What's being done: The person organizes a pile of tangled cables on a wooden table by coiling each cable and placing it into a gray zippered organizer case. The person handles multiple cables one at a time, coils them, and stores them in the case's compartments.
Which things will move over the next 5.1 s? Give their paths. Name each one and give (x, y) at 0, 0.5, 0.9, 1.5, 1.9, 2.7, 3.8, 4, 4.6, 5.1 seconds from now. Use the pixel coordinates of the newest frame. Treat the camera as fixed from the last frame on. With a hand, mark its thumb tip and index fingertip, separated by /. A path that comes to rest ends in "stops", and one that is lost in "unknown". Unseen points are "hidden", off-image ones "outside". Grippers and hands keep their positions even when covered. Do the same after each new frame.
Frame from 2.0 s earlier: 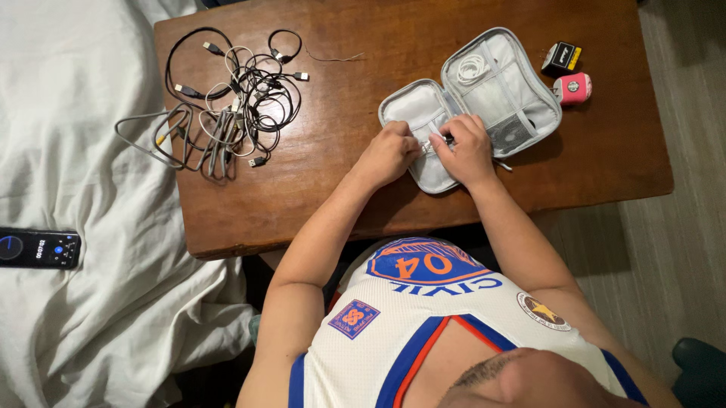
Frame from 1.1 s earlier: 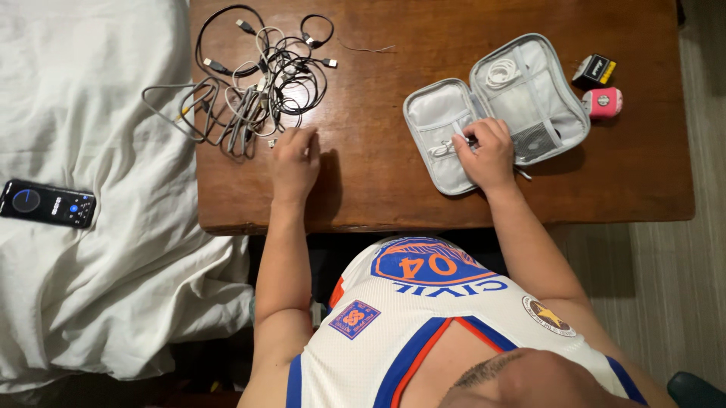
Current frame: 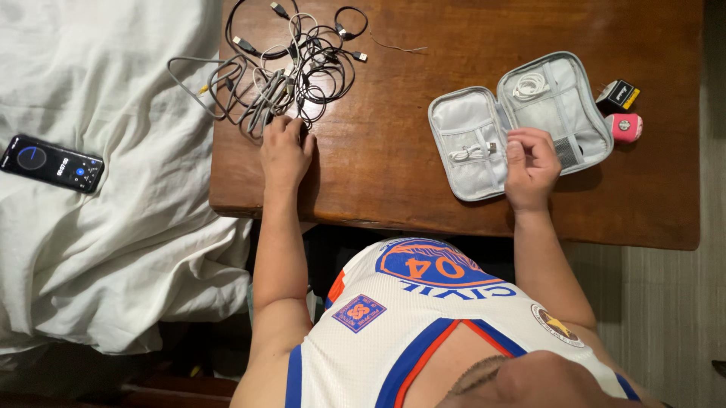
short black USB cable: (311, 102) (316, 92) (299, 81) (403, 102) (447, 120) (433, 137) (451, 152) (452, 147) (432, 142) (444, 160)
left hand: (311, 136)/(300, 121) (311, 123)/(306, 122) (286, 105)/(288, 95) (383, 138)/(385, 131) (408, 146)/(407, 142) (417, 127)/(429, 119) (431, 159)/(424, 156) (430, 156)/(417, 158) (421, 147)/(430, 147) (442, 167)/(441, 161)
right hand: (511, 140)/(511, 141) (515, 141)/(513, 142) (504, 140)/(503, 141) (445, 148)/(442, 137) (480, 120)/(471, 127) (447, 158)/(443, 165) (470, 154)/(469, 150) (470, 153)/(471, 153) (441, 168)/(436, 167) (452, 179)/(456, 181)

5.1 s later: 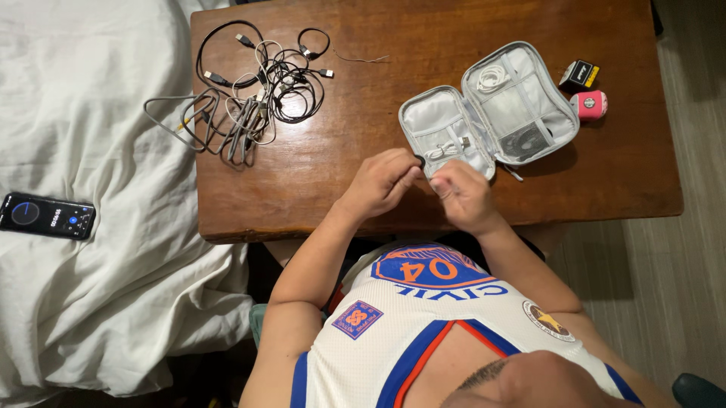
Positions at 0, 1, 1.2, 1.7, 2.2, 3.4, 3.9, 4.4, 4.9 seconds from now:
short black USB cable: (421, 163) (437, 175) (438, 177) (443, 176) (452, 182) (474, 171) (470, 186) (491, 190) (490, 166)
left hand: (419, 170)/(418, 165) (432, 171)/(436, 185) (433, 169)/(435, 178) (440, 165)/(441, 167) (457, 182)/(463, 150) (468, 171)/(477, 162) (460, 191)/(473, 183) (476, 188)/(479, 181) (463, 175)/(467, 170)
right hand: (431, 180)/(436, 182) (438, 178)/(440, 171) (438, 183)/(440, 177) (438, 184)/(443, 180) (447, 199)/(448, 173) (474, 182)/(477, 177) (469, 192)/(469, 183) (494, 196)/(498, 189) (497, 167)/(501, 161)

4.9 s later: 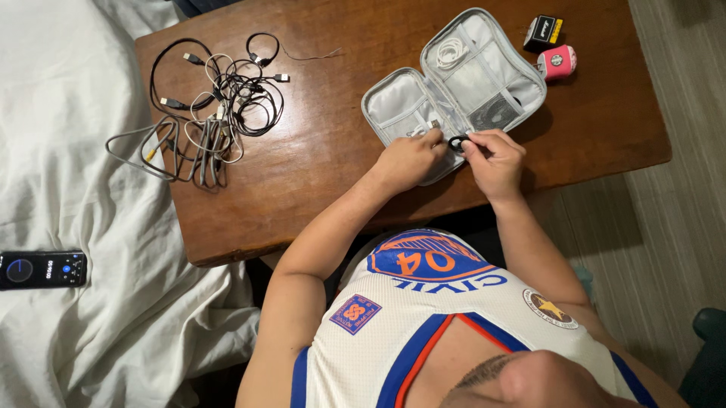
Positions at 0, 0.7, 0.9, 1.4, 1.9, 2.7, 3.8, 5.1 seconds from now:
short black USB cable: (457, 144) (447, 149) (445, 151) (446, 156) (443, 155) (445, 160) (411, 169) (411, 169)
left hand: (434, 157)/(438, 151) (436, 157)/(443, 149) (437, 157)/(443, 148) (439, 154)/(440, 145) (439, 155)/(440, 147) (437, 155)/(441, 144) (506, 144)/(462, 73) (485, 144)/(461, 84)
right hand: (466, 142)/(470, 136) (452, 152)/(444, 151) (448, 158)/(434, 153) (436, 162)/(434, 154) (437, 162)/(434, 137) (440, 167)/(442, 148) (518, 101)/(534, 82) (484, 110)/(495, 95)

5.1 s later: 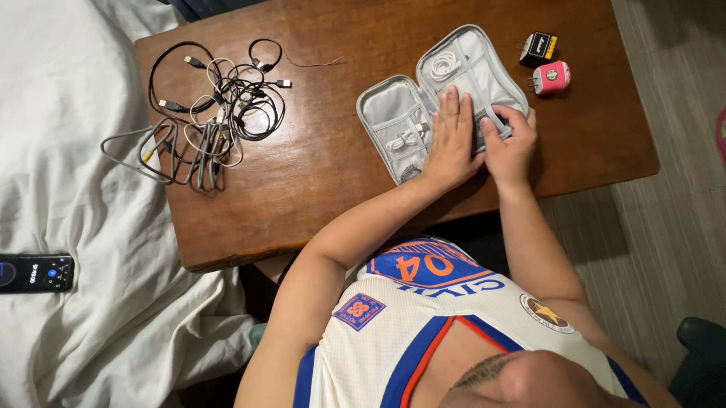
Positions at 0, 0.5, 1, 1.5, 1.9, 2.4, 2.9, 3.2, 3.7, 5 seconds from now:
gray zippered organizer case: (445, 105) (443, 105) (446, 106) (446, 107) (443, 107) (444, 109) (439, 107) (430, 109) (428, 112) (412, 122)
short black USB cable: (265, 54) (265, 54) (265, 54) (265, 54) (265, 54) (265, 54) (265, 54) (265, 54) (265, 54) (268, 35)
left hand: (483, 153)/(462, 95) (482, 154)/(464, 96) (487, 154)/(465, 97) (483, 146)/(468, 98) (486, 151)/(468, 101) (483, 156)/(469, 101) (471, 154)/(463, 110) (411, 148)/(405, 117) (334, 154)/(323, 133) (253, 159)/(237, 144)
right hand: (483, 120)/(494, 106) (477, 127)/(487, 120) (482, 121)/(484, 120) (485, 130)/(507, 106) (480, 134)/(493, 91) (480, 132)/(495, 93) (476, 133)/(480, 93) (464, 131)/(478, 97) (394, 158)/(391, 124) (284, 47)/(282, 37)

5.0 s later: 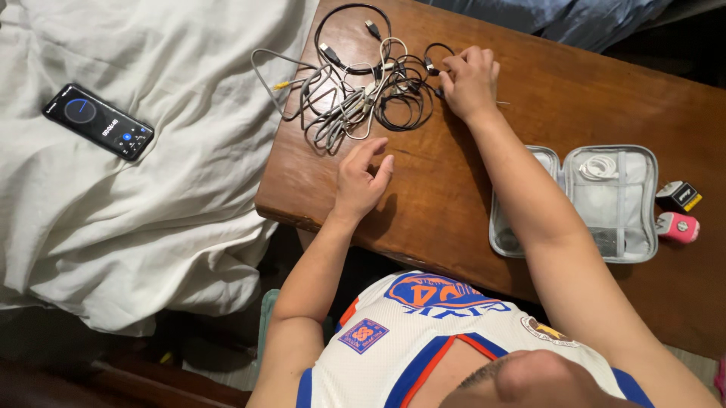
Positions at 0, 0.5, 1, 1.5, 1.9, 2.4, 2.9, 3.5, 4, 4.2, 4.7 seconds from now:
short black USB cable: (438, 59) (427, 59) (437, 55) (435, 158) (452, 190) (475, 219) (502, 206) (488, 218) (506, 227) (505, 226) (499, 214)
left hand: (390, 157)/(385, 137) (392, 153)/(387, 136) (392, 152)/(387, 133) (421, 165)/(422, 156) (448, 184)/(448, 180) (466, 217)/(472, 223) (478, 215)/(490, 211) (481, 216)/(502, 204) (488, 230)/(495, 223) (489, 226)/(484, 228) (487, 207)/(490, 216)
right hand: (442, 75)/(446, 66) (437, 73)/(436, 66) (448, 69)/(449, 68) (442, 157)/(444, 156) (449, 191)/(456, 187) (475, 211)/(482, 206) (512, 204)/(510, 199) (485, 226)/(480, 234) (518, 225)/(518, 227) (515, 225)/(516, 218) (495, 222)/(495, 217)

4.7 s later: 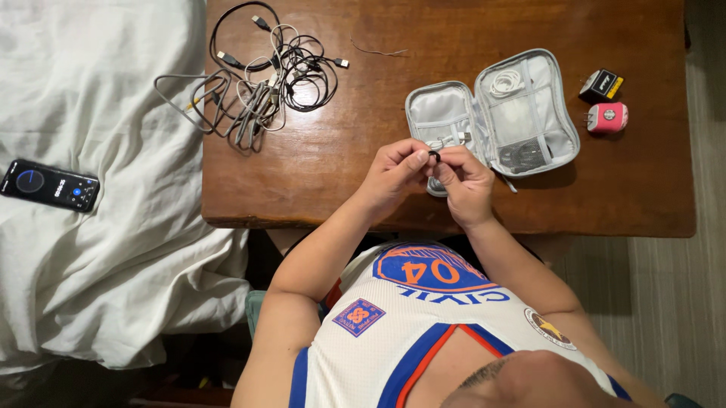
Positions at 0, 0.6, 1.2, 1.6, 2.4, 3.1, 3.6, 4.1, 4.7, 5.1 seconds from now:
short black USB cable: (433, 156) (456, 169) (463, 172) (459, 186) (453, 202) (478, 170) (478, 160) stops
left hand: (420, 153)/(428, 162) (447, 175)/(455, 171) (446, 176)/(448, 170) (452, 194)/(453, 186) (451, 204)/(454, 193) (469, 169)/(471, 166) (451, 170)/(465, 160) (452, 161)/(458, 155) (455, 159)/(463, 153) (450, 161)/(453, 160)
right hand: (436, 166)/(435, 161) (459, 170)/(459, 166) (466, 171)/(471, 167) (463, 184)/(462, 181) (453, 215)/(460, 191) (478, 177)/(485, 164) (481, 160)/(483, 151) stops

